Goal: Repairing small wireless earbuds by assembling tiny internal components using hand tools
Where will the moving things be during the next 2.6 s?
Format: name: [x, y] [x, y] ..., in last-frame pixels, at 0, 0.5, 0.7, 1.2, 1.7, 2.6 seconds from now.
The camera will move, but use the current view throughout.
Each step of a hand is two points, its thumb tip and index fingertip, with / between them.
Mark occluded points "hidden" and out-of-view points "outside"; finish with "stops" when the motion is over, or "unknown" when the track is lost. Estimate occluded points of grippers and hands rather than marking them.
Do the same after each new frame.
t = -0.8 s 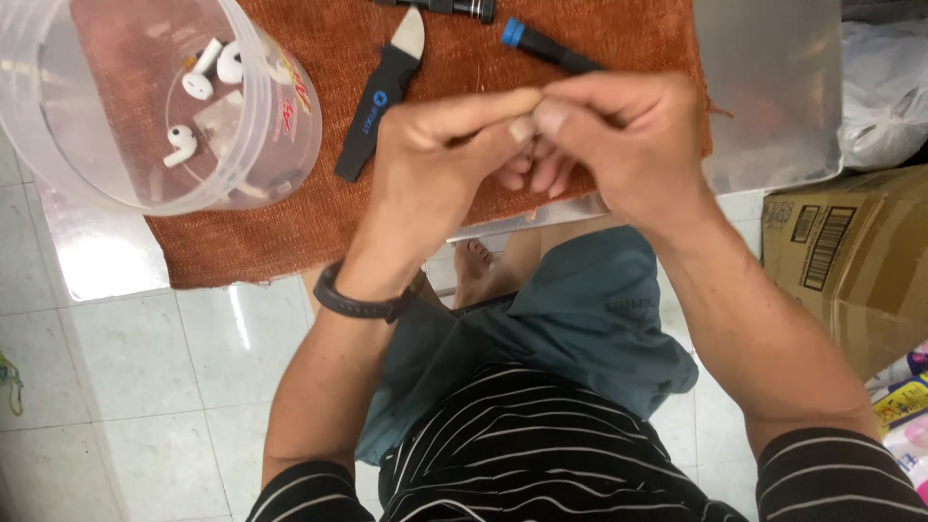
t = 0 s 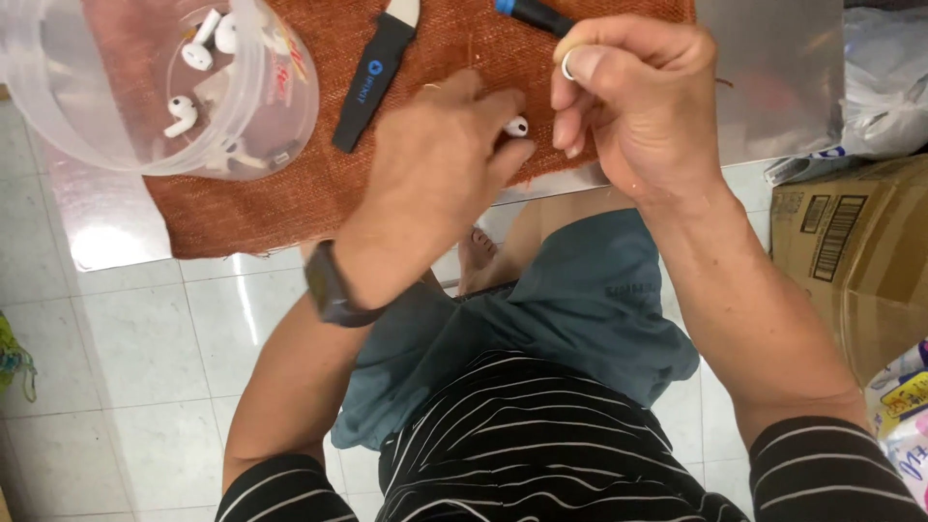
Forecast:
white earbud cap with black mesh: [516, 128] [495, 146] [493, 140] [488, 126] [575, 32] outside
white earbud body with exposed internals: [571, 65] [575, 52] [580, 28] [581, 18] [574, 24] [561, 35]
left hand: [526, 144]/[508, 120] [494, 146]/[471, 157] [496, 136]/[484, 141] [488, 131]/[462, 143] [567, 36]/[573, 2] [497, 7]/[504, 10]
right hand: [571, 60]/[557, 76] [573, 49]/[556, 22] [591, 18]/outside [601, 24]/outside [584, 49]/outside [570, 52]/outside

